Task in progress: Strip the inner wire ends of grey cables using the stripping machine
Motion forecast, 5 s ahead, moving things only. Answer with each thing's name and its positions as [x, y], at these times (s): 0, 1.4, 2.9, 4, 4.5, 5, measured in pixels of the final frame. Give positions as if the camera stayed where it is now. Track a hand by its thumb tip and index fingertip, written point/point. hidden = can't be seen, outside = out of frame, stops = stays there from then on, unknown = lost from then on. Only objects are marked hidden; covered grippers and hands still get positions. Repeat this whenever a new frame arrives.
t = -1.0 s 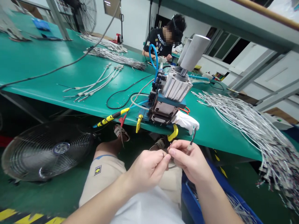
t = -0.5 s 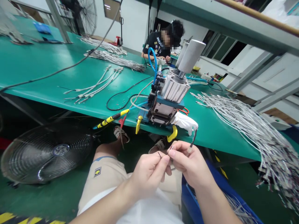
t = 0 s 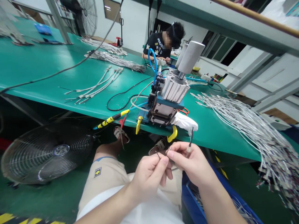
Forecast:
grey cable with coloured inner wires: [168, 159] [166, 163] [164, 153] [163, 155] [166, 150] [164, 149]
left hand: [166, 158]/[169, 171] [166, 165]/[166, 179] [160, 118]/[161, 126] [159, 120]/[162, 127] [163, 153]/[166, 164] [164, 149]/[163, 151]
right hand: [167, 151]/[170, 157] [164, 157]/[170, 164] [188, 131]/[185, 133] [187, 131]/[185, 134] [167, 146]/[167, 146] [164, 147]/[166, 150]

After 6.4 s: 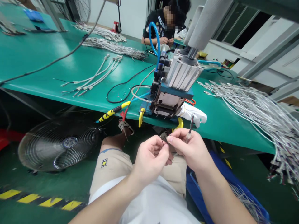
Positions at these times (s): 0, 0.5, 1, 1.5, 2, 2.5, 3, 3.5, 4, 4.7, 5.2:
grey cable with coloured inner wires: [169, 144] [167, 140] [165, 135] [162, 148] [157, 141] [157, 142] [167, 147] [167, 148] [165, 150] [165, 154] [165, 154]
left hand: [170, 144]/[167, 152] [167, 138]/[163, 148] [165, 131]/[161, 140] [163, 113]/[161, 118] [163, 110]/[162, 114] [164, 113]/[162, 117] [166, 128]/[162, 136] [166, 127]/[162, 135] [165, 121]/[161, 128] [165, 112]/[164, 115] [165, 112]/[163, 116]
right hand: [167, 137]/[171, 141] [165, 133]/[170, 138] [164, 126]/[165, 131] [173, 127]/[170, 129] [172, 128]/[170, 130] [173, 128]/[170, 130] [167, 125]/[167, 127] [165, 125]/[168, 128] [167, 123]/[168, 127] [170, 126]/[171, 129] [170, 127]/[171, 130]

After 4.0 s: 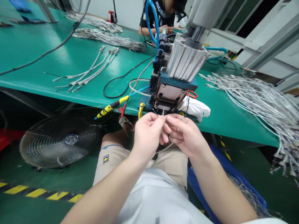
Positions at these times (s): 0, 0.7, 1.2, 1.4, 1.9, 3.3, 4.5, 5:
grey cable with coloured inner wires: [166, 146] [166, 150] [166, 150] [166, 150] [165, 150] [169, 135] [160, 167] [157, 163]
left hand: [166, 115]/[162, 123] [165, 106]/[164, 109] [165, 106]/[163, 110] [165, 106]/[163, 110] [165, 106]/[164, 111] [168, 136]/[167, 143] [164, 140]/[167, 139] [168, 146]/[168, 153]
right hand: [168, 118]/[169, 122] [171, 121]/[172, 124] [171, 122]/[173, 125] [171, 122]/[172, 125] [171, 121]/[171, 125] [168, 131]/[168, 132] [165, 151]/[166, 154] [158, 152]/[155, 158]

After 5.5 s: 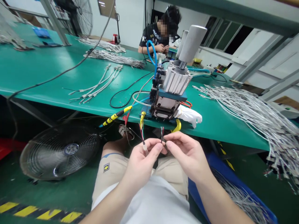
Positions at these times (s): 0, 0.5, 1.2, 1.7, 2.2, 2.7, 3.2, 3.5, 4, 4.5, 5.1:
grey cable with coloured inner wires: [162, 146] [163, 147] [168, 152] [166, 152] [164, 148] stops
left hand: [162, 143]/[163, 145] [165, 146]/[169, 149] [170, 150]/[172, 154] [168, 153]/[168, 150] [166, 149]/[166, 146] [167, 149]/[165, 146] [166, 146]/[165, 148] [167, 146]/[166, 148] [164, 145]/[162, 147] [165, 147]/[165, 150] [165, 148]/[166, 152]
right hand: [167, 142]/[166, 140] [166, 143]/[169, 145] [174, 150]/[176, 153] [170, 145]/[172, 148] [165, 149]/[168, 151] [168, 145]/[168, 149] [167, 142]/[168, 146] [167, 143]/[168, 146] [172, 141]/[174, 142] [167, 143]/[168, 145] [167, 146]/[167, 146]

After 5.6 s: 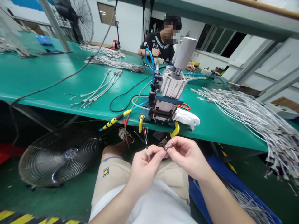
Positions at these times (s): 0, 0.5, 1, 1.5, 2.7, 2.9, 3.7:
right hand: [167, 149]/[167, 151] [167, 150]/[167, 151] [170, 144]/[171, 146] [172, 144]/[171, 146] [170, 146]/[168, 152] [172, 150]/[164, 148] [166, 146]/[166, 149]

